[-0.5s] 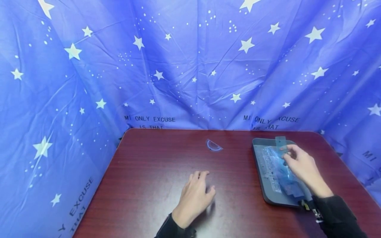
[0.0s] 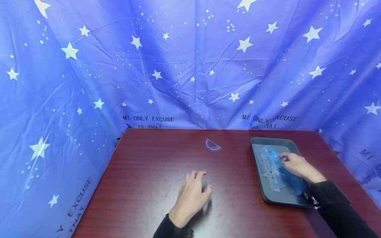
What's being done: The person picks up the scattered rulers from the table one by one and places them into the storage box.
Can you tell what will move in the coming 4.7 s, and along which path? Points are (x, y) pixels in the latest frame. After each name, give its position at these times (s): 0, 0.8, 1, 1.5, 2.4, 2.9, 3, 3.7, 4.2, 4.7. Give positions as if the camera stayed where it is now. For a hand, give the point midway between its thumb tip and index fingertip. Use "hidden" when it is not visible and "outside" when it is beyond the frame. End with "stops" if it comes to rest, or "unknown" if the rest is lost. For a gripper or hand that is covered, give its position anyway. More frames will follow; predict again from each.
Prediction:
clear semicircular protractor: (212, 145) (212, 145) (212, 145) (212, 145) (214, 147) (215, 148) (214, 148) (215, 150) (214, 151) (223, 156)
left hand: (211, 180) (198, 167) (198, 162) (206, 154) (215, 148) (216, 150) (215, 150) (214, 153) (213, 154) (222, 161)
right hand: (285, 162) (285, 163) (284, 164) (258, 171) (231, 198) (233, 198) (233, 198) (234, 198) (237, 197) (242, 183)

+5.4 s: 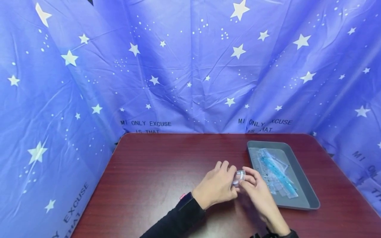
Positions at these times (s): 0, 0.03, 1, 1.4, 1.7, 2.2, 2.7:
clear semicircular protractor: (238, 177) (238, 177) (241, 178) (251, 171) (267, 167) (274, 168) (277, 176)
left hand: (236, 182) (236, 182) (241, 180) (234, 175) (219, 173) (210, 174) (209, 173)
right hand: (245, 175) (245, 175) (244, 177) (260, 168) (271, 159) (280, 166) (284, 172)

